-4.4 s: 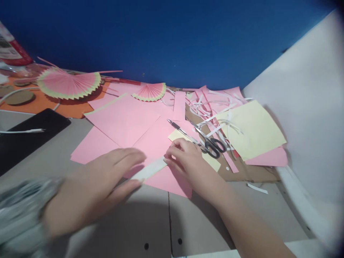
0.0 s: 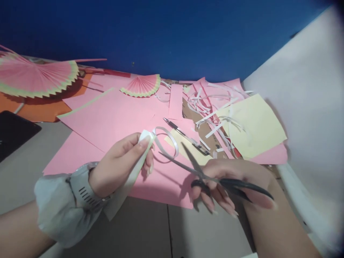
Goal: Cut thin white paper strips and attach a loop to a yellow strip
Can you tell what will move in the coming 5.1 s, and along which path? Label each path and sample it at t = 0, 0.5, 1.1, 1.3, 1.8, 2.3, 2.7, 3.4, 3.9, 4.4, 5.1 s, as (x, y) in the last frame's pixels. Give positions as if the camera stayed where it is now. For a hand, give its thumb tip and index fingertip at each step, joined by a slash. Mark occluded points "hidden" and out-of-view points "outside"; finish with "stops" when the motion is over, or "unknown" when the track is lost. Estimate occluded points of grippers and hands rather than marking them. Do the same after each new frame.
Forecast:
pale yellow paper strip: (131, 179) (134, 185) (135, 189) (136, 188) (138, 181) stops
black-handled scissors: (207, 179) (193, 172) (186, 172) (184, 170) (179, 167) (175, 166) stops
thin white tape loop: (166, 144) (168, 149) (174, 149) (174, 150) (173, 148) (171, 149) stops
left hand: (151, 140)/(154, 153) (159, 150)/(156, 161) (160, 155)/(159, 166) (161, 155)/(160, 166) (163, 157)/(158, 173) (163, 158)/(158, 172) (164, 158)/(157, 171) (163, 158)/(158, 170) (163, 158)/(157, 171) (163, 158)/(154, 174) (163, 157)/(157, 171)
right hand: (270, 211)/(191, 199) (239, 204)/(178, 190) (211, 207)/(177, 187) (214, 199)/(177, 188) (203, 195)/(186, 192) (198, 193)/(188, 191) (188, 190)/(177, 189) (193, 191)/(188, 190) (193, 191)/(179, 189) (191, 191)/(190, 190) (193, 190)/(189, 191)

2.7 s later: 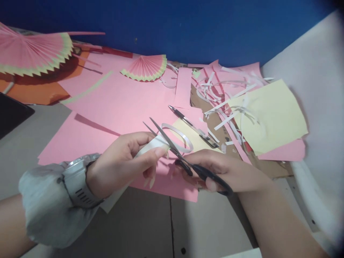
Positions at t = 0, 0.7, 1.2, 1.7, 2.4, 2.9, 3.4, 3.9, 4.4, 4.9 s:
left hand: (169, 148)/(161, 162) (167, 149)/(161, 161) (168, 148)/(161, 162) (167, 149)/(157, 166) (167, 148)/(160, 163) (167, 146)/(157, 163) (165, 144)/(160, 159) (167, 143)/(161, 157) (168, 145)/(158, 161) (166, 142)/(162, 156)
right hand: (195, 185)/(182, 182) (203, 187)/(194, 184) (203, 186)/(184, 182) (199, 186)/(195, 184) (202, 186)/(195, 185) (203, 185)/(195, 185) (202, 182)/(184, 182) (198, 179)/(180, 179) (202, 183)/(185, 182) (197, 178)/(179, 180)

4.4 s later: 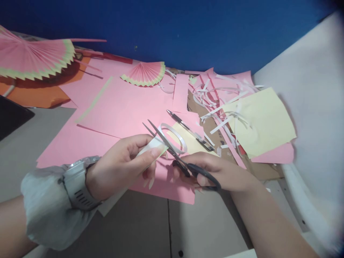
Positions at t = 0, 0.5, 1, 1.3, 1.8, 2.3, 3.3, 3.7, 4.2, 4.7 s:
left hand: (167, 147)/(157, 162) (165, 144)/(161, 158) (166, 145)/(160, 159) (164, 145)/(157, 163) (163, 145)/(156, 163) (162, 145)/(157, 163) (161, 141)/(156, 161) stops
right hand: (198, 183)/(183, 184) (194, 179)/(177, 181) (192, 176)/(178, 181) (194, 179)/(179, 182) (193, 179)/(180, 182) (192, 179)/(186, 182) (189, 177)/(187, 182) (190, 180)/(187, 184) (183, 180)/(180, 182) (185, 177)/(179, 182)

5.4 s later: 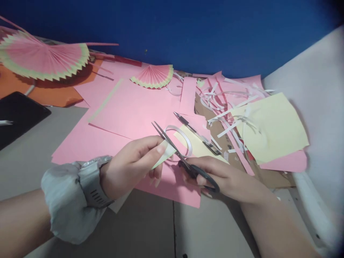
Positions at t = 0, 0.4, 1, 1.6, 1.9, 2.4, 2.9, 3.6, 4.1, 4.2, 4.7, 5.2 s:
pale yellow paper strip: (146, 176) (146, 176) (144, 177) (141, 178) (142, 176) (142, 175) (142, 176) (135, 179) (128, 180) (127, 180) (125, 187) hidden
black-handled scissors: (183, 159) (182, 159) (182, 159) (195, 160) (205, 159) (220, 156) (250, 132) (233, 138) (225, 149) (217, 149) (207, 160) (210, 156)
thin white tape loop: (178, 143) (177, 144) (178, 143) (182, 146) (183, 147) (183, 143) (183, 140) (190, 138) (188, 138) stops
left hand: (168, 144)/(166, 162) (167, 143)/(166, 162) (167, 143)/(168, 160) (171, 152)/(163, 166) (173, 156)/(170, 153) (170, 154)/(172, 153) (172, 153)/(174, 154) (164, 139)/(157, 156) (163, 143)/(158, 150) (167, 149)/(164, 142) (167, 152)/(168, 158) (168, 153)/(168, 162)
right hand: (190, 176)/(193, 185) (187, 177)/(191, 185) (186, 171)/(188, 183) (240, 188)/(186, 189) (265, 185)/(197, 200) (311, 183)/(197, 196) (208, 153)/(208, 141) (198, 146)/(208, 143) (199, 152)/(209, 146) (199, 154)/(206, 147) (200, 160)/(201, 150) (202, 157)/(202, 148)

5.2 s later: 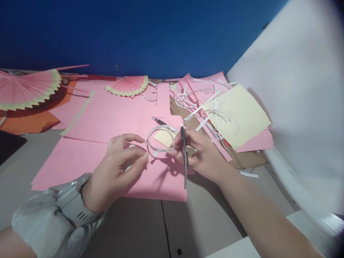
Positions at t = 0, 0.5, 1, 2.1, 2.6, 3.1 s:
black-handled scissors: (185, 152) (186, 139) (187, 141) (186, 140) (185, 139) (184, 138)
thin white tape loop: (162, 140) (166, 135) (167, 135) (167, 133) stops
right hand: (180, 154)/(176, 146) (174, 144)/(181, 139) (174, 145)/(179, 139) (178, 147)/(181, 140) (179, 146)/(179, 140) (180, 145)/(178, 139)

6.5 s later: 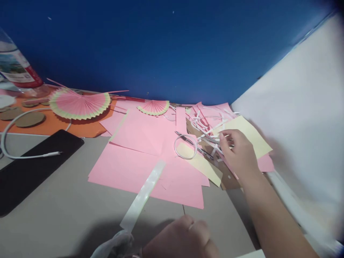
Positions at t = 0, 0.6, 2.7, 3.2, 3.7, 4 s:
pale yellow paper strip: (144, 193) (143, 204) (193, 198) (190, 198) (194, 168) (189, 170)
left hand: outside (158, 176)/(147, 174) (235, 249)/(241, 246) (236, 240)/outside (175, 164)/(184, 191) (190, 176)/(184, 189)
right hand: (222, 136)/(220, 134) (159, 169)/(163, 166) (183, 154)/(188, 163) (184, 150)/(190, 159) (214, 133)/(211, 148) (210, 135)/(210, 146)

